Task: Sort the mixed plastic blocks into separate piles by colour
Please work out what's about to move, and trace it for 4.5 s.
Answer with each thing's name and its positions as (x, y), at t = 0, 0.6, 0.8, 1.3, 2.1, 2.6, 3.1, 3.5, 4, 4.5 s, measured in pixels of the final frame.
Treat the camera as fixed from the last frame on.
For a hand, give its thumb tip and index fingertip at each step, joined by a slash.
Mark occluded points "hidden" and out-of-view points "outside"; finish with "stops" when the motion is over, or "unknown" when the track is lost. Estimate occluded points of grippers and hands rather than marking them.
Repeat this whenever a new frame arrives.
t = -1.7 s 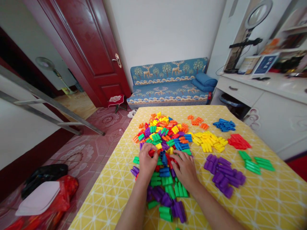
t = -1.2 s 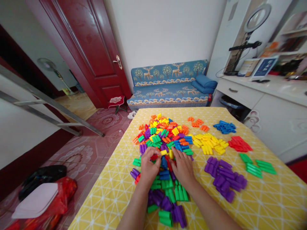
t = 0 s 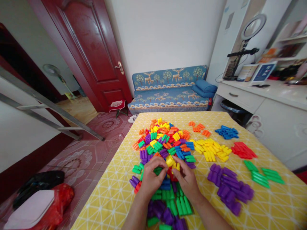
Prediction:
yellow plastic block: (170, 162) (171, 166) (172, 167) (173, 174) (222, 139) hidden hidden hidden hidden hidden
green plastic block: hidden hidden hidden hidden (181, 165) (181, 165) (181, 165) (176, 167) (170, 170) (170, 170)
left hand: (166, 168)/(168, 170) (166, 167)/(168, 165) (165, 168)/(168, 168) (168, 169)/(173, 170) (165, 166)/(170, 166) (165, 166)/(169, 165) (164, 166)/(169, 165) (164, 165)/(168, 164) (155, 153)/(157, 147) (155, 151)/(166, 147)
right hand: (174, 168)/(173, 157) (176, 168)/(173, 165) (174, 169)/(170, 168) (174, 173)/(171, 170) (220, 140)/(218, 134) (208, 145)/(207, 141) (182, 154)/(175, 148) (171, 154)/(167, 149) (174, 174)/(168, 166) (173, 173)/(168, 167)

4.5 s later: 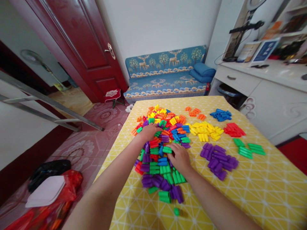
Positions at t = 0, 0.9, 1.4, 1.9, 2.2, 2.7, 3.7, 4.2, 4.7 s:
green plastic block: (167, 150) (174, 146) (169, 148) (247, 137) (244, 142) (246, 148) hidden hidden hidden
green multi-tube block: (158, 134) (162, 142) (163, 144) (159, 143) (158, 143) (157, 143) (178, 142) (233, 144) (236, 148)
green plastic block: hidden hidden hidden hidden hidden hidden (159, 148) (157, 142) (165, 148)
left hand: (153, 136)/(163, 131) (168, 144)/(165, 138) (164, 146)/(165, 138) (162, 144)/(162, 137) (162, 144)/(162, 137) (161, 145)/(161, 137) (159, 152)/(165, 143) (160, 144)/(158, 136) (162, 146)/(165, 142)
right hand: (170, 153)/(165, 148) (175, 149)/(171, 139) (167, 152)/(164, 141) (245, 137)/(250, 134) (237, 140)/(240, 138) (238, 145)/(241, 141) (182, 143)/(179, 137) (237, 143)/(236, 140) (173, 151)/(168, 140)

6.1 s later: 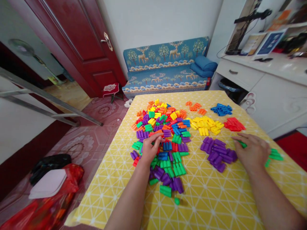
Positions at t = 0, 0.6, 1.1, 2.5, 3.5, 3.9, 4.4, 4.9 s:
bunch of blue blocks: (167, 146) (163, 143) (170, 135) (229, 102) (220, 101) (220, 99) (219, 98) (217, 102)
left hand: (161, 137)/(163, 135) (156, 146)/(163, 137) (162, 131)/(165, 125) (168, 139)/(170, 138) stops
right hand: (235, 140)/(230, 138) (170, 147)/(163, 141) (172, 139)/(171, 133) (227, 102)/(229, 99) (217, 102)/(218, 100) (218, 103)/(219, 103) (218, 100)/(220, 100) unknown

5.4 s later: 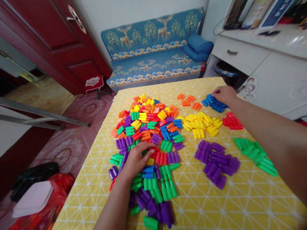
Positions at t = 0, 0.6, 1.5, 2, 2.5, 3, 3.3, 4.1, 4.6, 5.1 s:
orange plastic block: (172, 128) (172, 128) (167, 133) (186, 101) (189, 102) (189, 102) (189, 102) hidden hidden hidden
blue plastic block: (177, 123) (177, 123) (177, 123) (177, 123) (177, 123) (177, 123) (177, 125) (222, 97) hidden hidden
left hand: (154, 150)/(156, 147) (154, 151)/(157, 148) (156, 140)/(160, 135) (167, 140)/(163, 123) stops
right hand: (213, 94)/(214, 94) (190, 117)/(185, 115) (169, 136)/(170, 134) (185, 103)/(186, 109) (194, 110)/(192, 109) (183, 125)/(178, 117) (181, 127)/(175, 121) (219, 91)/(217, 93) (186, 125)/(183, 118) (169, 143)/(165, 135)

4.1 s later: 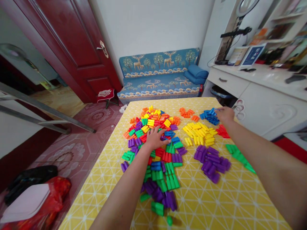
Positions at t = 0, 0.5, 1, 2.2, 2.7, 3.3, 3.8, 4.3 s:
blue plastic block: (176, 140) (176, 140) (173, 143) (166, 150) (224, 115) (214, 119) (217, 121) hidden
left hand: (171, 141)/(167, 130) (171, 142)/(167, 130) (162, 148)/(161, 136) (159, 151)/(159, 140) (159, 151)/(159, 139) (159, 151)/(159, 139) (156, 151)/(158, 139) (155, 152)/(158, 139)
right hand: (212, 107)/(211, 109) (187, 131)/(184, 126) (172, 145)/(169, 139) (164, 153)/(165, 147) (221, 114)/(222, 115) (209, 118)/(208, 118) (165, 152)/(156, 147) (163, 152)/(158, 147)

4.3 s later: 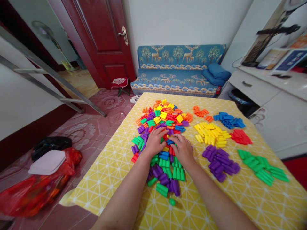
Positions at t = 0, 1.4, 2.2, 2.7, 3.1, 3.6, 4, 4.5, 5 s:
purple plastic block: (170, 132) (169, 135) (170, 139) (181, 136) (224, 151) hidden hidden hidden hidden
pile of purple blocks: (220, 161) (220, 161) (220, 161) (220, 161) (220, 161) (220, 160) (229, 165) stops
left hand: (164, 142)/(169, 131) (167, 139)/(173, 129) (172, 142)/(171, 140) (170, 141)/(171, 139) (168, 141)/(171, 139) (168, 140)/(171, 139) (168, 141)/(171, 139) (169, 147)/(174, 137) (170, 139)/(170, 138)
right hand: (172, 144)/(168, 138) (177, 139)/(177, 133) (174, 141)/(172, 138) (184, 139)/(183, 136) (226, 151)/(223, 149) (204, 157)/(204, 150) (211, 158)/(209, 153) (179, 148)/(174, 139) (171, 146)/(170, 136)

